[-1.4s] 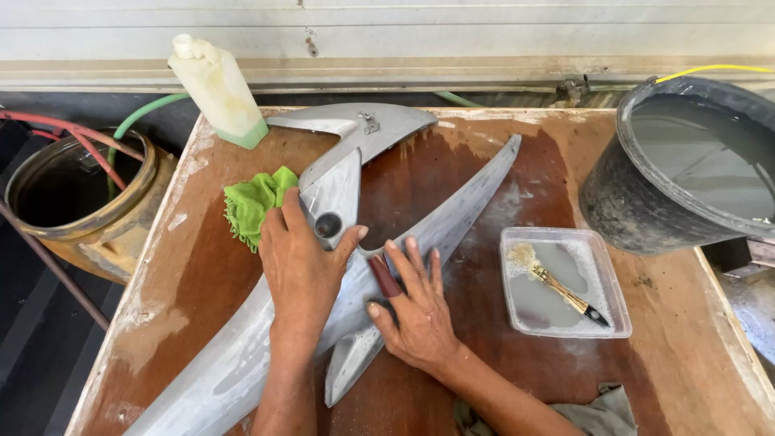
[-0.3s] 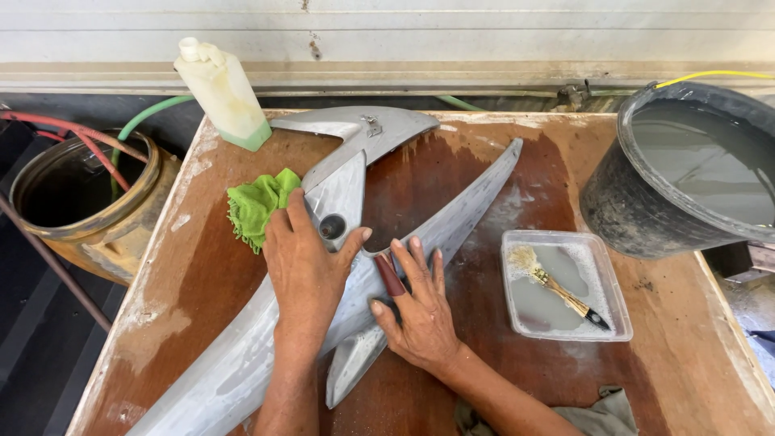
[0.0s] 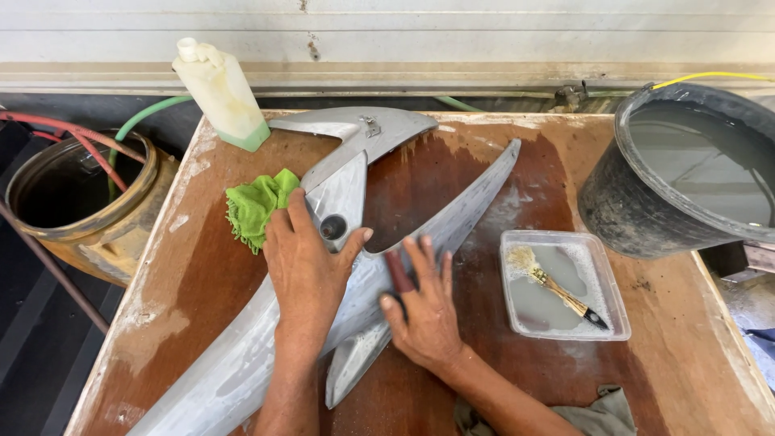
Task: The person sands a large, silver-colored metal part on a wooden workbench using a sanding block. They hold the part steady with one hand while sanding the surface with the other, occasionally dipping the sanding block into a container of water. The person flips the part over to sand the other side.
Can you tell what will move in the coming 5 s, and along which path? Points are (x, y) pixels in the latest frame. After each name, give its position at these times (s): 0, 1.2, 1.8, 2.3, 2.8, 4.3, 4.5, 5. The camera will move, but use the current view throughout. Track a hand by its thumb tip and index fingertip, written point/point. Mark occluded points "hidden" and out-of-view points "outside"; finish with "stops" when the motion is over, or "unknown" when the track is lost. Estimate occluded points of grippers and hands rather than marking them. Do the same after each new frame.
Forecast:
dark red sanding block: (400, 271) (391, 276) (399, 269) (412, 258) (420, 249) (402, 265) stops
right hand: (386, 296)/(391, 254) (382, 304)/(385, 257) (388, 294)/(389, 252) (406, 275)/(403, 240) (409, 269)/(410, 235) (394, 289)/(395, 249) (391, 291)/(389, 256) (386, 295)/(390, 265)

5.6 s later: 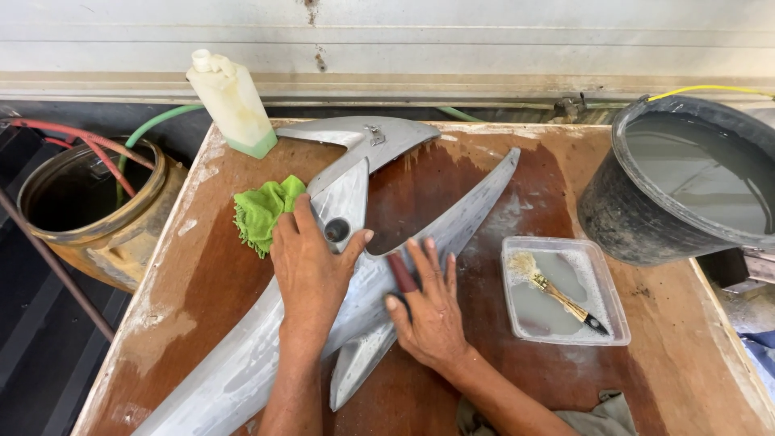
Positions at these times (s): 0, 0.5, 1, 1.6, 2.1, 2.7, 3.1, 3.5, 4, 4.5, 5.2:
dark red sanding block: (401, 274) (396, 274) (389, 280) (395, 275) (408, 261) (406, 262) (414, 256) (420, 252) (413, 261) (449, 234) (436, 239)
right hand: (391, 298)/(394, 262) (381, 301)/(390, 260) (378, 307)/(384, 263) (384, 301)/(386, 257) (384, 305)/(381, 262) (393, 295)/(391, 253) unknown

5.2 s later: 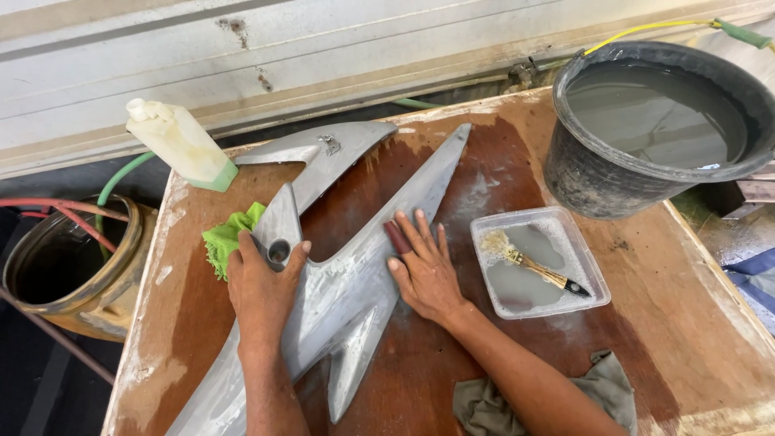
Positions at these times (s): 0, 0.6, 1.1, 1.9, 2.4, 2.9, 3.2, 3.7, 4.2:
large silver-grey pointed panel: (309, 314) (311, 319) (302, 325) (303, 328) (304, 327) (304, 328) (304, 330) (306, 333) (306, 336)
dark red sanding block: (397, 239) (406, 233) (374, 278) (399, 243) (411, 232) (374, 275) (395, 247) (369, 279) (386, 267)
left hand: (310, 241)/(246, 235) (311, 260)/(242, 237) (299, 267)/(236, 236) (298, 272)/(236, 234) (298, 274)/(237, 233) (302, 275)/(239, 235) (303, 277)/(238, 234) (310, 281)/(243, 236) (312, 284)/(245, 238)
right hand: (391, 266)/(386, 230) (401, 259)/(399, 223) (369, 304)/(363, 262) (390, 269)/(389, 231) (401, 259)/(402, 222) (375, 296)/(368, 255) (388, 275)/(385, 237) (371, 297)/(363, 264) (383, 285)/(374, 261)

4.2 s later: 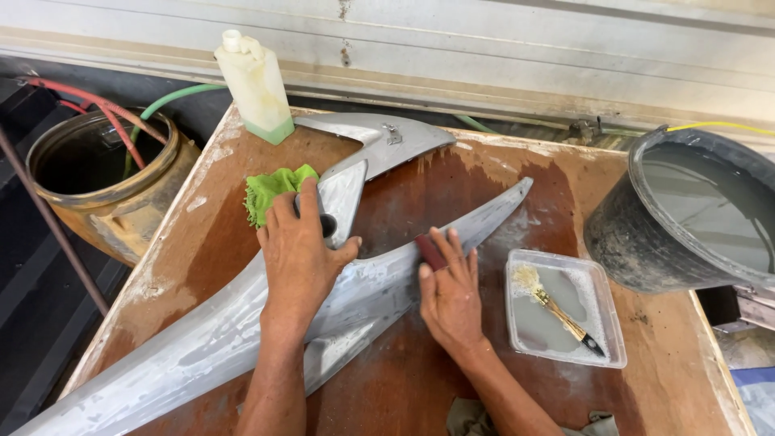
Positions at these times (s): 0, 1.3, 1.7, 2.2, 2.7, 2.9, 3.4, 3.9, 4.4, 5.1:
dark red sanding block: (430, 253) (394, 271) (384, 278) (380, 275) (406, 259) (424, 254) (454, 241) (477, 223) (445, 249) (446, 244)
left hand: (356, 246)/(310, 181) (356, 241)/(314, 179) (356, 233)/(315, 180) (359, 237)/(319, 183) (363, 240)/(324, 183) (364, 241)/(325, 184) (369, 241)/(324, 182) (365, 235)/(322, 174) (360, 230)/(318, 174) (360, 227)/(314, 173)
right hand: (424, 269)/(419, 244) (387, 290)/(383, 279) (380, 294)/(377, 287) (375, 295)/(383, 312) (403, 277)/(406, 298) (419, 274)/(419, 272) (451, 249)/(453, 267) (468, 238)/(466, 249) (442, 261)/(440, 271) (440, 256)/(438, 263)

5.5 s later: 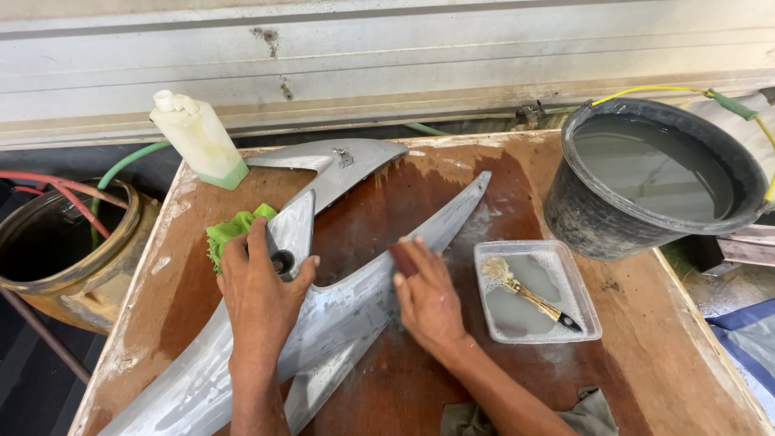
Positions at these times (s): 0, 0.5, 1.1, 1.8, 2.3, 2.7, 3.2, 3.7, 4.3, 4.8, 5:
dark red sanding block: (403, 260) (389, 276) (395, 277) (380, 289) (409, 264) (411, 264) (408, 266) (386, 289) (398, 273) (405, 260) (374, 294)
right hand: (397, 276)/(396, 275) (387, 291)/(386, 287) (387, 297)/(389, 299) (375, 309)/(377, 317) (398, 286)/(397, 282) (403, 284)/(398, 261) (400, 290)/(399, 256) (376, 314)/(380, 272) (388, 296)/(391, 260) (393, 287)/(398, 249) (369, 317)/(369, 276)

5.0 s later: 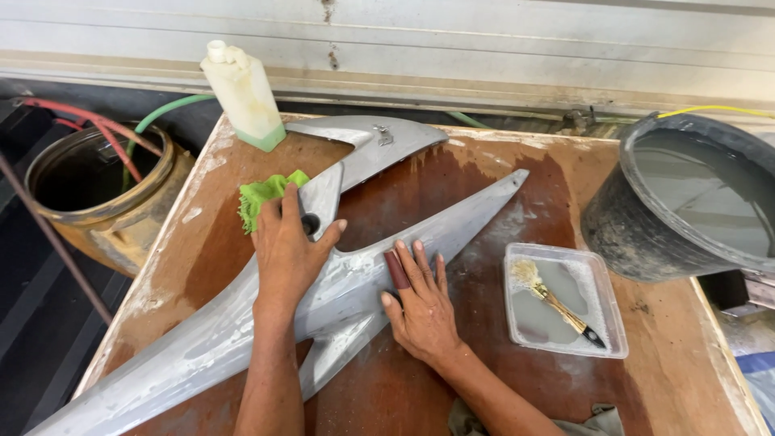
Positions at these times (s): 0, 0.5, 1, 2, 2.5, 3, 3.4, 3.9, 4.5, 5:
dark red sanding block: (397, 269) (413, 255) (407, 253) (405, 253) hidden hidden hidden (461, 271) (412, 242) (393, 267)
left hand: (344, 226)/(293, 189) (340, 219)/(291, 191) (342, 225)/(293, 198) (350, 252)/(335, 236) (515, 332)/(508, 295) (546, 340)/(525, 325) (542, 337)/(525, 323) (400, 282)/(392, 259) (304, 243)/(283, 249) (311, 235)/(283, 240)
right hand: (390, 290)/(395, 250) (401, 278)/(408, 239) (397, 278)/(402, 240) (399, 284)/(410, 280) (521, 287)/(531, 306) (539, 319)/(553, 327) (541, 318)/(554, 331) (460, 292)/(460, 296) (400, 262)/(406, 256) (377, 296)/(382, 263)

